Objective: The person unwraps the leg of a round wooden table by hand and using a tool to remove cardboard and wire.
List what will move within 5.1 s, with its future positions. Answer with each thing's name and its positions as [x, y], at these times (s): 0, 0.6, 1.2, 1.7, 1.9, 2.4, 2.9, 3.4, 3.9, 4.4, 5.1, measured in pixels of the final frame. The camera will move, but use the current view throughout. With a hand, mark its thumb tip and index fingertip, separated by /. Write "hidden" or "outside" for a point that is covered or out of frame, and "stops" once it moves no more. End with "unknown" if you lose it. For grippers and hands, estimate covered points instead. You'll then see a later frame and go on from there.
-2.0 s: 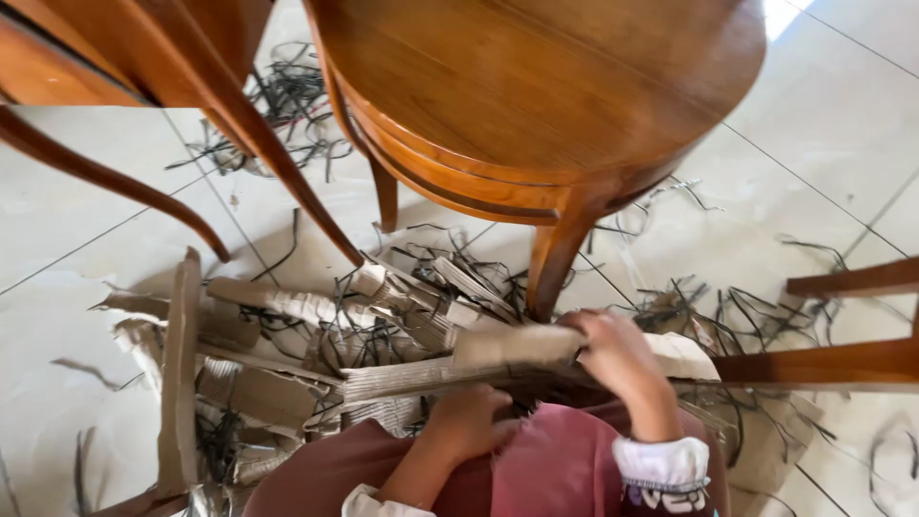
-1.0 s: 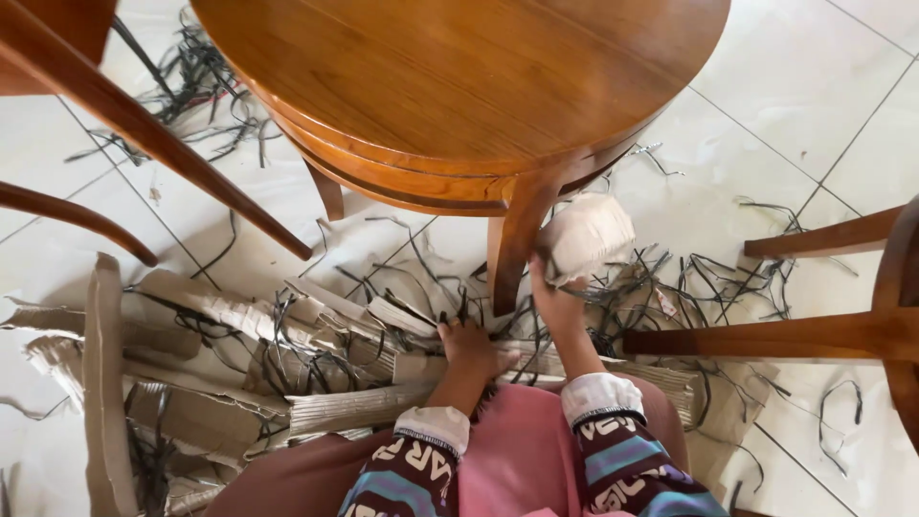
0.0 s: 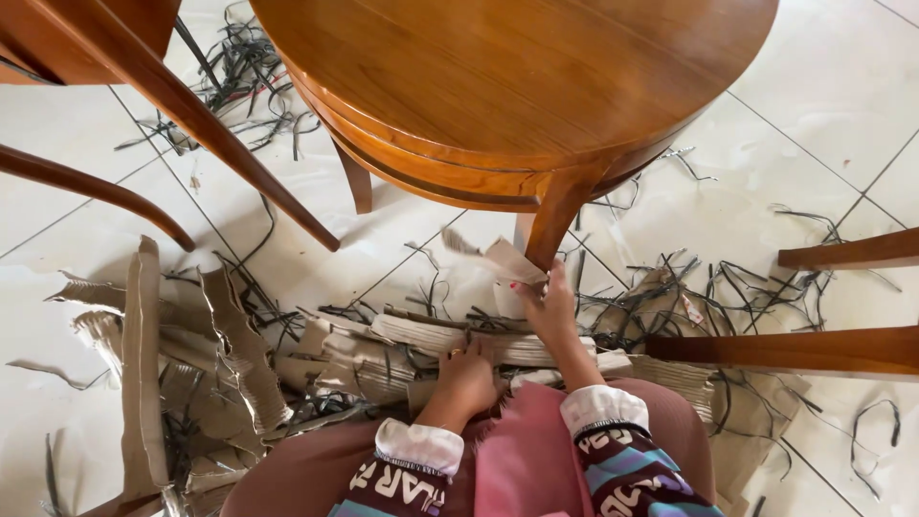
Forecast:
short corrugated cardboard sheet: [500, 261] [579, 302] [526, 288] [513, 313] [478, 303] [498, 269] [526, 266] [516, 273] [506, 268] [491, 259] [490, 255]
black plastic tie with frayed shiny end: hidden hidden hidden hidden hidden [556, 292] [558, 261] [527, 284] [547, 264] [527, 244] [535, 246]
bunch of corrugated cardboard strips: [416, 352] [419, 350] [411, 345] [392, 348] [392, 348] [392, 348] [392, 348] [392, 348] [392, 348] [376, 379] [362, 350]
left hand: [506, 382]/[486, 343] [504, 385]/[487, 348] [496, 356]/[483, 328] [496, 348]/[490, 327] [490, 332]/[486, 321] [504, 294]/[507, 287] [515, 282]/[493, 294] [505, 281]/[490, 290] [496, 281]/[454, 242] [517, 403]/[489, 377] [503, 335]/[471, 306]
right hand: [515, 284]/[541, 259] [538, 289]/[544, 296] [525, 283]/[522, 298] [531, 340]/[521, 290] [526, 343]/[534, 326] [584, 288]/[580, 302] [591, 259]/[584, 261] [517, 291]/[530, 258] [505, 254]/[540, 228] [488, 232]/[525, 198] [512, 254]/[532, 233]

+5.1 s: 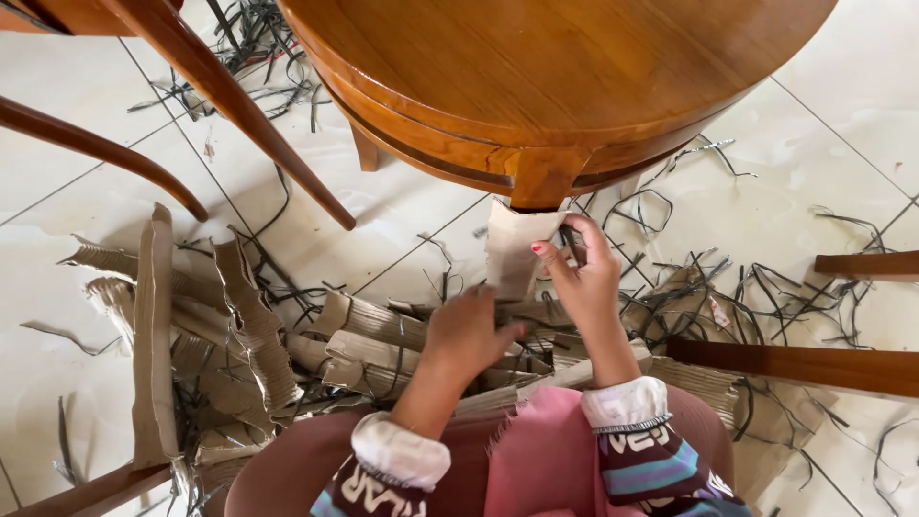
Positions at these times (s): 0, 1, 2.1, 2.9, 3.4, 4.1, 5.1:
short corrugated cardboard sheet: [517, 247] [532, 234] [526, 254] [538, 238] stops
black plastic tie with frayed shiny end: [566, 240] [563, 233] [453, 245] [582, 284] [556, 274] [557, 267] [572, 258]
left hand: [525, 331]/[492, 298] [519, 246]/[522, 226] [507, 238]/[489, 227] [547, 263]/[549, 249] [549, 276]/[562, 261] [553, 272]/[566, 270] [530, 276]/[537, 283]
right hand: [540, 247]/[563, 226] [534, 229]/[540, 214] [527, 249]/[573, 196] [580, 267]/[589, 268] [546, 288]/[572, 257] [563, 259]/[567, 262] [589, 248]/[574, 279]

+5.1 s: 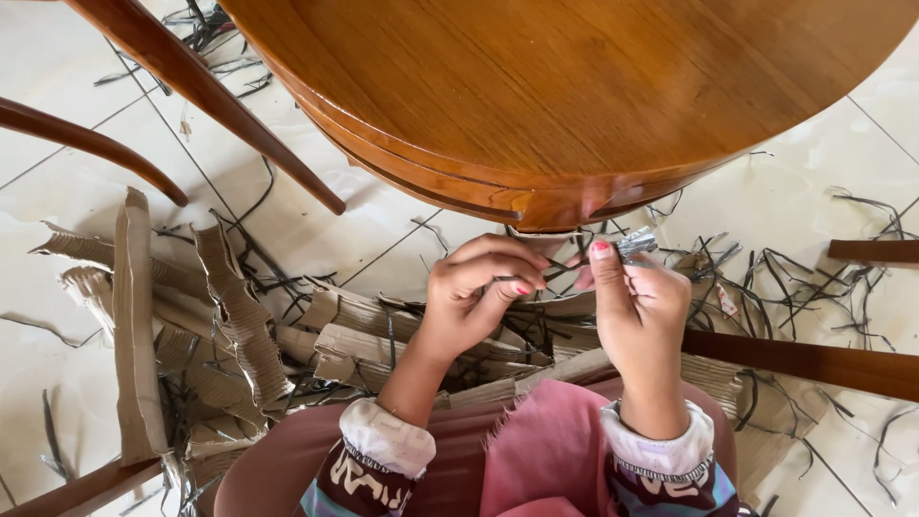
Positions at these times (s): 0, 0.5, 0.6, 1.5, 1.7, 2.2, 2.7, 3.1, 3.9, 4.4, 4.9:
black plastic tie with frayed shiny end: [582, 258] [546, 257] [547, 258] [537, 256] [556, 253] [564, 277] [603, 255] [587, 260] [564, 256] [547, 253] [554, 248]
left hand: [536, 282]/[542, 287] [514, 271]/[523, 295] [512, 267]/[522, 290] [494, 256]/[533, 255] [522, 256]/[547, 256] [563, 268]/[576, 259] [560, 253]/[563, 244] [556, 255]/[577, 247] [568, 275]/[566, 248] [540, 247]/[538, 240] [552, 256]/[538, 245]
right hand: [600, 246]/[582, 279] [591, 204]/[567, 240] [586, 199]/[569, 240] [572, 233]/[573, 245] [570, 230]/[572, 241] [570, 228]/[569, 231] [568, 246]/[570, 236] [582, 264]/[565, 272] [576, 251]/[573, 263] [570, 256]/[561, 264] [576, 240]/[564, 253]

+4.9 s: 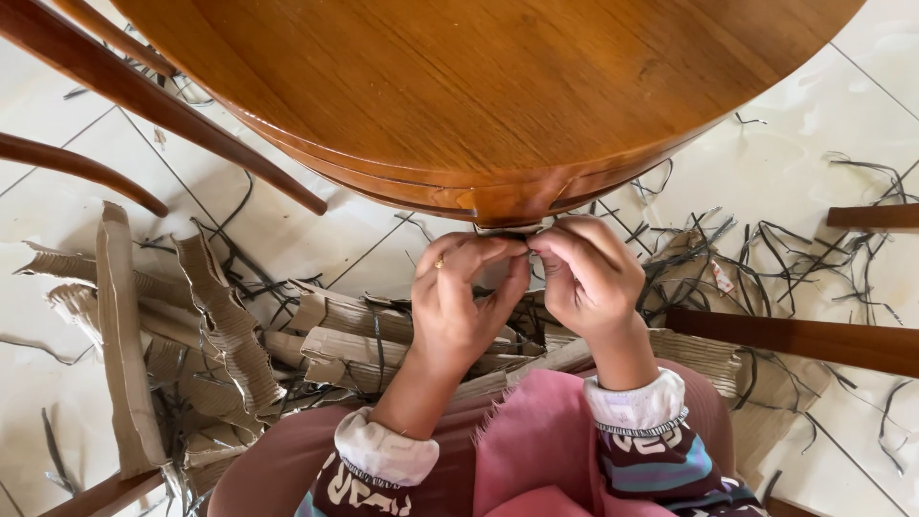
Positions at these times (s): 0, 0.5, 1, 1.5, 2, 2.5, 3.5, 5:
thin black plastic tie: hidden hidden hidden hidden [429, 303] [441, 312] [468, 225] [532, 274]
left hand: [520, 249]/[501, 239] [527, 263]/[481, 237] [516, 268]/[475, 279] [469, 287]/[440, 262] [412, 313]/[406, 292] [433, 303]/[438, 308] [472, 244]/[462, 204] [521, 278]/[534, 276]
right hand: [545, 230]/[532, 244] [530, 254]/[535, 250] [539, 248]/[543, 250] [592, 244]/[595, 220] [455, 313]/[455, 296] [452, 321]/[455, 321] [553, 227]/[556, 239] [545, 274]/[533, 261]

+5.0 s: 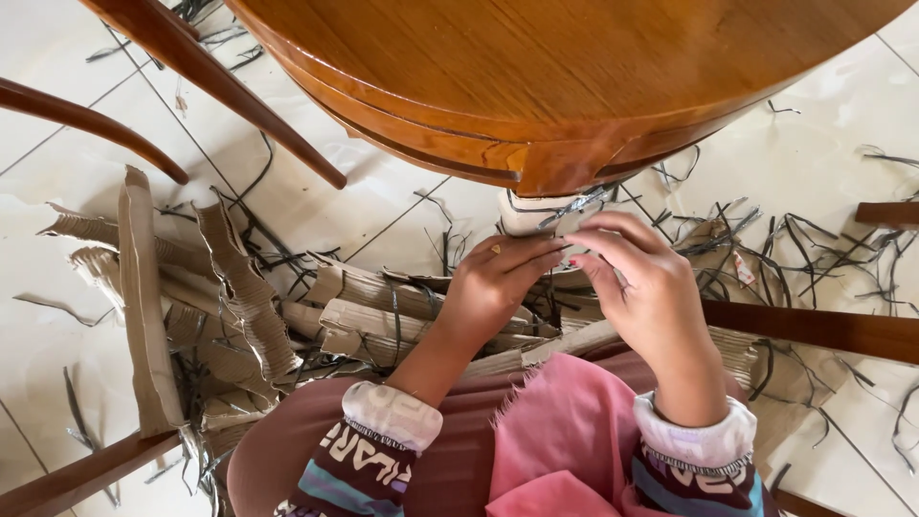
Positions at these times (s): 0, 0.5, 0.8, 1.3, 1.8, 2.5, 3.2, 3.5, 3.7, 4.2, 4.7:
thin black plastic tie: [563, 251] [555, 251] [556, 253] [560, 241] [555, 244] [549, 249] [560, 246] [563, 228] [567, 236] stops
left hand: [551, 255]/[565, 254] [542, 258]/[555, 262] [546, 260]/[554, 267] [543, 261]/[550, 273] [543, 260]/[546, 266] [529, 259]/[530, 258] [562, 263]/[564, 247] [558, 240]/[554, 234] [556, 238]/[550, 238] [556, 243]/[566, 239] [556, 244]/[562, 240]
right hand: [577, 251]/[566, 237] [561, 243]/[555, 238] [563, 256]/[550, 250] [547, 260]/[549, 257] [575, 215]/[565, 232] [568, 201]/[552, 210] [571, 195]/[563, 215] [572, 212]/[572, 233] [578, 231]/[573, 241] [586, 250]/[586, 250] [574, 233]/[577, 235]

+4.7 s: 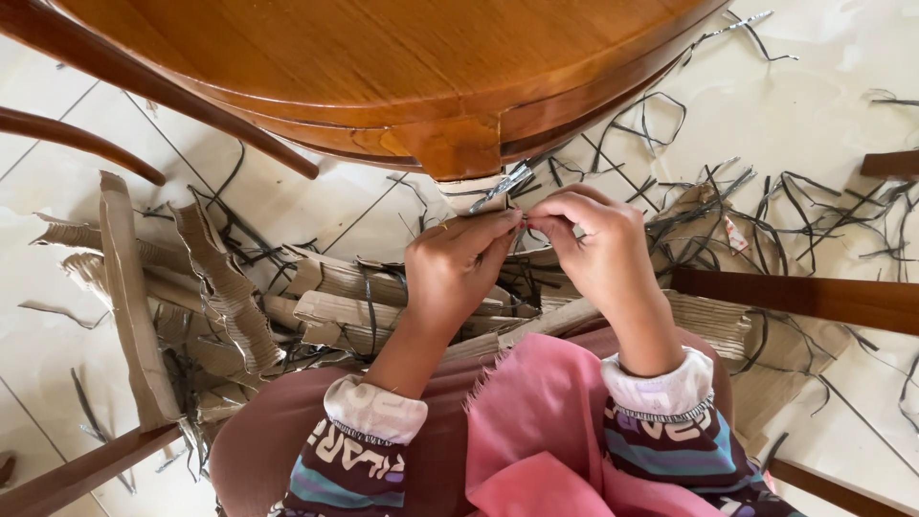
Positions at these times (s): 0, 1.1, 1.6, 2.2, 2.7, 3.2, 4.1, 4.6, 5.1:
thin black plastic tie: [521, 223] [509, 217] [512, 218] [516, 220] [512, 224] [512, 226] [459, 221] stops
left hand: [510, 225]/[515, 222] [498, 228]/[501, 223] [496, 250]/[502, 221] [507, 222]/[505, 214] [502, 230]/[496, 244] [487, 230]/[478, 265] [426, 247]/[421, 237] [414, 255]/[418, 239] [427, 262]/[437, 285]
right hand: [528, 213]/[529, 215] [513, 222]/[512, 215] [518, 222]/[515, 219] [519, 225]/[515, 221] [516, 225]/[517, 218] [523, 190]/[524, 193] [420, 341]/[401, 302] [466, 285]/[451, 283] [498, 268]/[483, 265]

